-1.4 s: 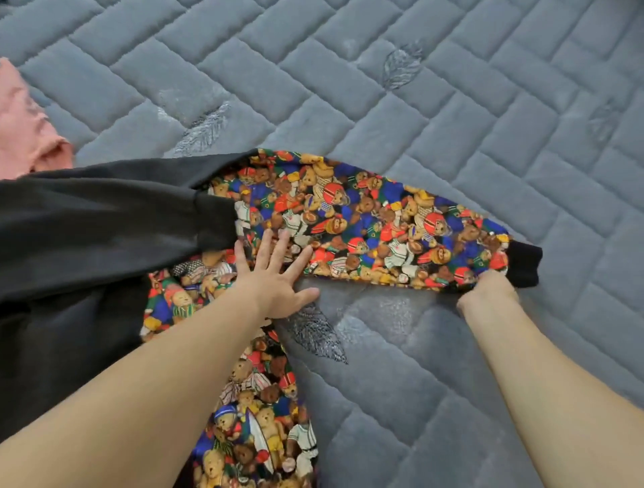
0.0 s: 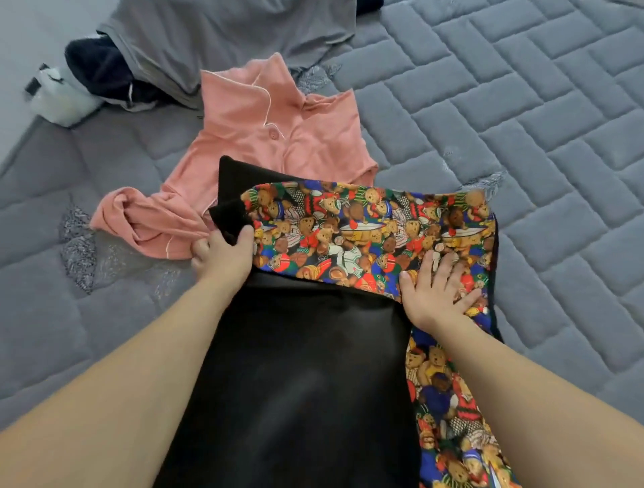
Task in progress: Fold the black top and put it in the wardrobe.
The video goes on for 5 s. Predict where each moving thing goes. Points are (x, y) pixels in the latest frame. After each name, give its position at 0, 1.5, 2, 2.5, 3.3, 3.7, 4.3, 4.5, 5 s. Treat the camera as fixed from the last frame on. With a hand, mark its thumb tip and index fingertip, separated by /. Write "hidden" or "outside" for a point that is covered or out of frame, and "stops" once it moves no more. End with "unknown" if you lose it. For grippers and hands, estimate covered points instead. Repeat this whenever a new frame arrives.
black top with teddy bear print: (332, 332) (350, 406) (373, 343) (359, 274) (322, 292) (325, 280) outside outside outside
left hand: (246, 230)/(216, 233) outside/(370, 485) (243, 312)/(244, 307) (291, 236)/(263, 206) (242, 254)/(226, 261) (244, 248)/(235, 259) outside outside outside
right hand: (406, 270)/(432, 252) outside (554, 339)/(537, 313) (404, 231)/(426, 207) (260, 209)/(284, 181) (259, 205)/(282, 193) outside outside outside

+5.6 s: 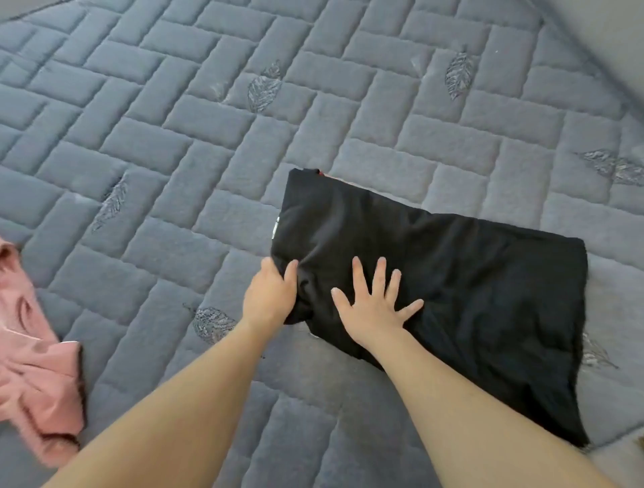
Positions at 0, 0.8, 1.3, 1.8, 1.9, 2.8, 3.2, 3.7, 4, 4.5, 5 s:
black top with teddy bear print: (438, 292) (355, 287) (350, 273) (389, 289) (402, 284) (489, 334) (480, 326) (481, 331) (476, 321) (499, 347) (596, 393)
left hand: (295, 259)/(278, 272) (272, 198)/(269, 221) (285, 198)/(273, 205) (297, 222)/(297, 211) (332, 220)/(331, 212) (491, 269)/(458, 230) (469, 275)/(438, 237) (516, 292)/(487, 244) (504, 472)/(505, 384) (586, 311)/(558, 254) outside/(628, 286)
right hand: (333, 289)/(356, 257) (325, 193)/(342, 183) (330, 196)/(344, 187) (392, 219)/(395, 202) (436, 265)/(429, 257) (543, 277)/(564, 263) (553, 256)/(560, 266) (566, 251)/(570, 268) (593, 289)/(587, 314) (512, 389)/(524, 386) outside

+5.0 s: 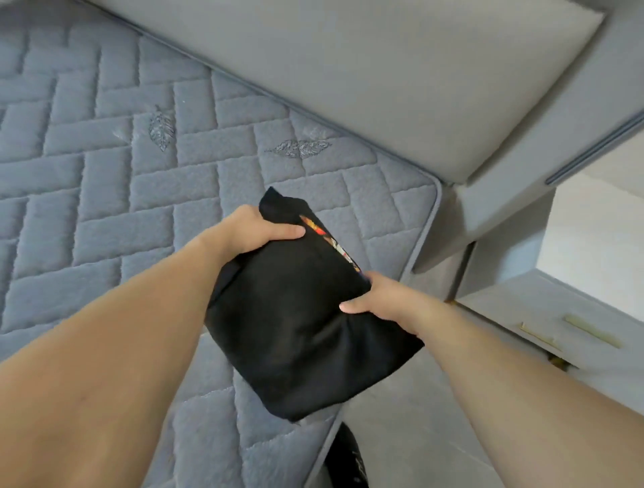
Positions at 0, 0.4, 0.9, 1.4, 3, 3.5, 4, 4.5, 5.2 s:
black top with teddy bear print: (302, 312) (513, 239) hidden hidden hidden hidden hidden hidden hidden

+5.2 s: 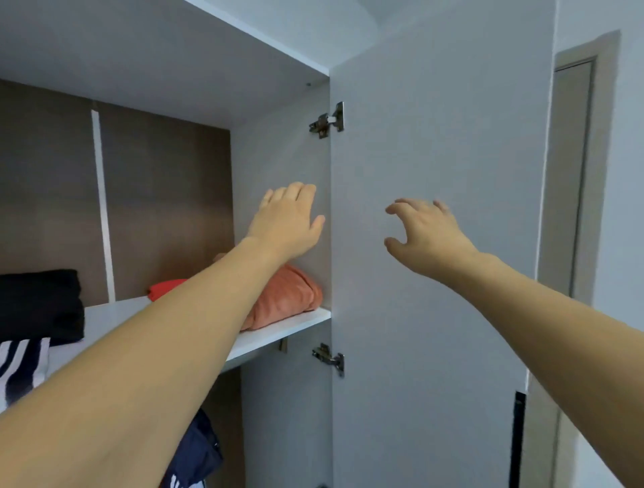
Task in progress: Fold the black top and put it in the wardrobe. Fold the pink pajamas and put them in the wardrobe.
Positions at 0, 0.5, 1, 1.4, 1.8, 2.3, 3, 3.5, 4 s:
left hand: (320, 215)/(309, 186) outside outside outside unknown
right hand: (387, 236)/(390, 204) outside outside unknown

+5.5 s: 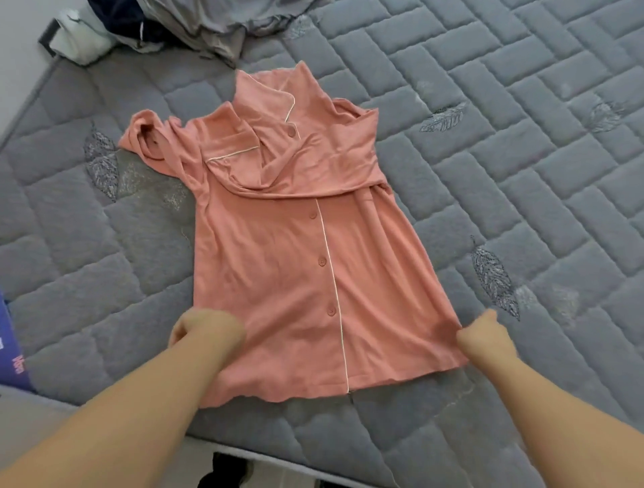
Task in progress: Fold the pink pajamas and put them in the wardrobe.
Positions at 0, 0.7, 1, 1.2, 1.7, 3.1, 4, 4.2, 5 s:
pink pajama shirt: (302, 247) (301, 238) (335, 244) (333, 237) (315, 223) (345, 256) (311, 162) (316, 161) (317, 162)
left hand: (214, 345)/(209, 342) (267, 163)/(272, 167) (430, 66)/(431, 69) (437, 93)/(449, 90) (368, 148)/(364, 120) (405, 117)/(386, 104) stops
right hand: (469, 340)/(484, 330) (351, 221)/(364, 199) (357, 220)/(368, 190) (359, 222)/(368, 190) (360, 221)/(370, 191) (447, 153)/(457, 168) (499, 124)/(541, 139) (517, 118)/(524, 124) (500, 119)/(509, 130)

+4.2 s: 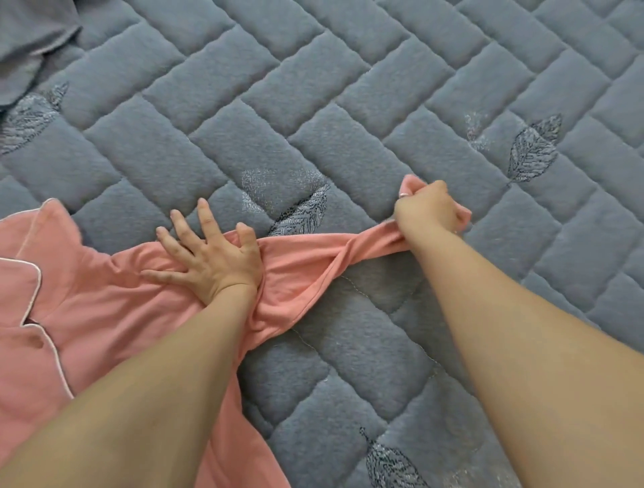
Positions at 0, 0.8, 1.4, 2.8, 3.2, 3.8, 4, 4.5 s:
pink pajama shirt: (106, 352) (100, 364) (91, 388) (106, 383) (114, 381) (78, 321) (64, 337) (88, 402)
left hand: (239, 226)/(202, 205) (239, 228)/(201, 206) (239, 226)/(202, 206) (290, 251)/(263, 216) (292, 252)/(263, 215) (266, 194)/(256, 201) (262, 196)/(250, 194) (286, 288)/(275, 241)
right hand: (404, 192)/(418, 194) (378, 203)/(399, 209) (304, 257)/(312, 218) (443, 176)/(462, 186) (484, 177)/(511, 161) (347, 241)/(379, 205) (346, 240)/(362, 208) (339, 240)/(360, 203)

